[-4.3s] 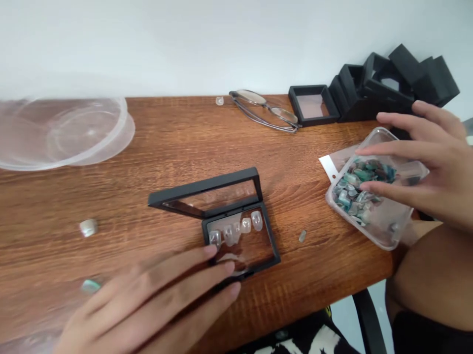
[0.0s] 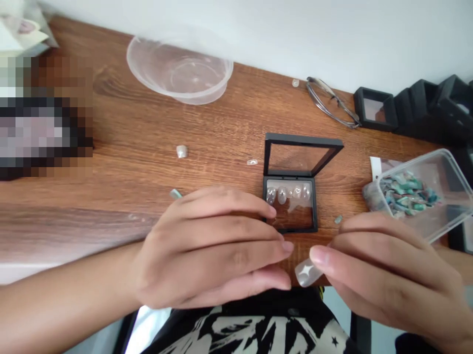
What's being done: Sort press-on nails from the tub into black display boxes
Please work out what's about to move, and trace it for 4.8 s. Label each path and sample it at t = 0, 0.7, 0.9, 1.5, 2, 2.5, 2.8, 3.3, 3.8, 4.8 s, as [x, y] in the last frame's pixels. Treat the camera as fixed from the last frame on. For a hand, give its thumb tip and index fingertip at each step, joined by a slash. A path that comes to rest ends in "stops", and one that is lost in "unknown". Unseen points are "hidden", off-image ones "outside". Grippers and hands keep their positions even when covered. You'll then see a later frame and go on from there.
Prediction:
black hinged display box: [293, 191] [293, 191] [293, 191] [293, 191] [293, 191] [293, 191] [293, 191] [289, 190] [294, 186] [296, 181]
large clear press-on nail with star: [307, 272] hidden hidden hidden [273, 223] [274, 226] [273, 226] [271, 224] [273, 215] [273, 207]
right hand: [328, 259]/[306, 258] [295, 238]/[282, 245] [293, 234]/[282, 239] [286, 225]/[281, 227] [286, 224]/[281, 226] [296, 231]/[286, 233] [294, 233]/[283, 233] [288, 236]/[281, 229] [285, 236]/[280, 225] [282, 236]/[278, 217]

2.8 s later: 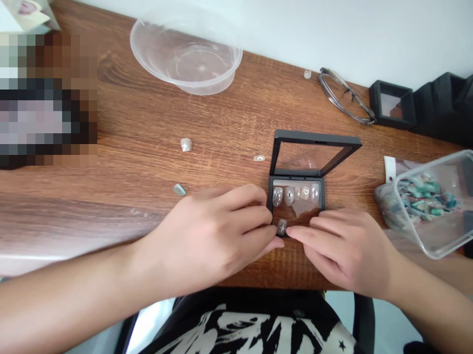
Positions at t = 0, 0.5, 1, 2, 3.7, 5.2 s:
black hinged display box: [299, 189] [299, 189] [304, 185] [307, 180] [311, 187] [311, 187]
large clear press-on nail with star: [282, 227] [278, 224] [282, 216] [281, 207] [287, 209] [287, 209]
left hand: [286, 239]/[270, 231] [287, 239]/[271, 230] [283, 225]/[272, 218] [280, 221]/[272, 219] unknown
right hand: [304, 235]/[290, 234] [297, 239]/[288, 230] [294, 238]/[287, 225] [291, 238]/[286, 217] [419, 208]/[420, 212] [373, 257]/[361, 249]

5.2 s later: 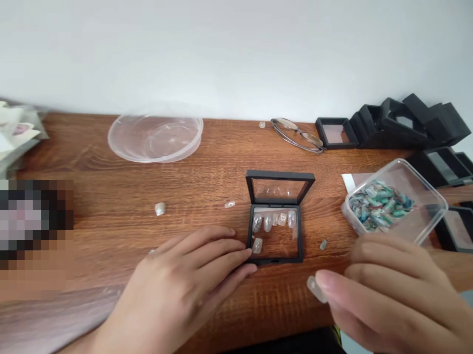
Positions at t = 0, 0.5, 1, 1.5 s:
narrow clear press-on nail: [316, 289] [271, 245] [273, 248] [273, 250]
left hand: [247, 268]/[253, 260] [251, 271]/[256, 265] [252, 275]/[262, 262] [258, 288]/[268, 261]
right hand: [318, 285]/[309, 279] [278, 248]/[273, 245] [284, 254]/[277, 248] [287, 260]/[274, 255]

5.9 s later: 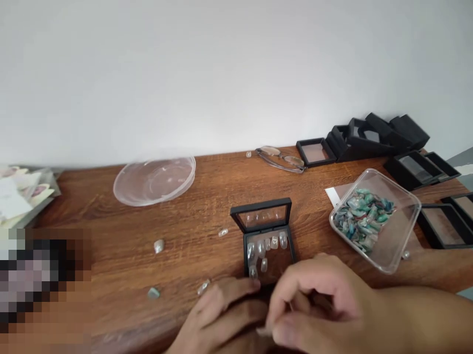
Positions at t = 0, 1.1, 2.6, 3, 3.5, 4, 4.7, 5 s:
clear glittery press-on nail: [265, 332] [273, 260] [273, 256] [268, 271] [270, 273] [272, 275] [267, 278] [266, 278]
right hand: [275, 338]/[280, 334] [274, 271]/[287, 278] [276, 261]/[286, 263] [270, 278]/[281, 283] [272, 276]/[267, 274] [274, 281]/[272, 275] [275, 276]/[276, 278] [268, 279]/[260, 277]

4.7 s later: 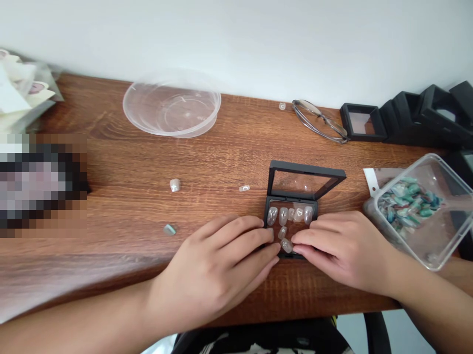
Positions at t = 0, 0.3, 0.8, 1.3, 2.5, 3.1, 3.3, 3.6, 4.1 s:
clear glittery press-on nail: [287, 245] [285, 244] [282, 243] [297, 232] hidden hidden hidden [292, 236] [289, 235]
left hand: [273, 255]/[280, 250] [272, 253]/[278, 249] [273, 255]/[279, 250] [282, 263]/[283, 251] [281, 265]/[284, 246] [280, 269]/[284, 253] [277, 260]/[286, 248] [277, 248]/[280, 206] [275, 244]/[276, 213]
right hand: [298, 246]/[294, 247] [292, 247]/[280, 243] [295, 248]/[289, 250] [293, 240]/[297, 232] [303, 233]/[290, 235] [304, 233]/[294, 234] [306, 233]/[291, 238] [305, 235]/[301, 236] [306, 234]/[298, 235]

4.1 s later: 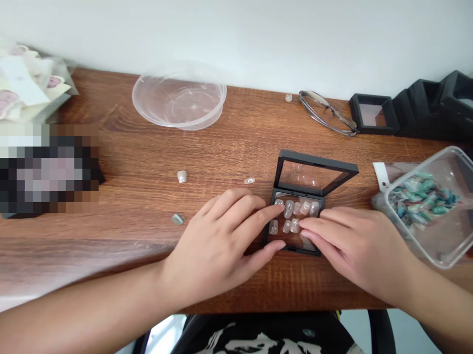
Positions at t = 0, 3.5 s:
black hinged display box: [300, 203] [360, 202]
clear glittery press-on nail: [295, 226] [362, 221]

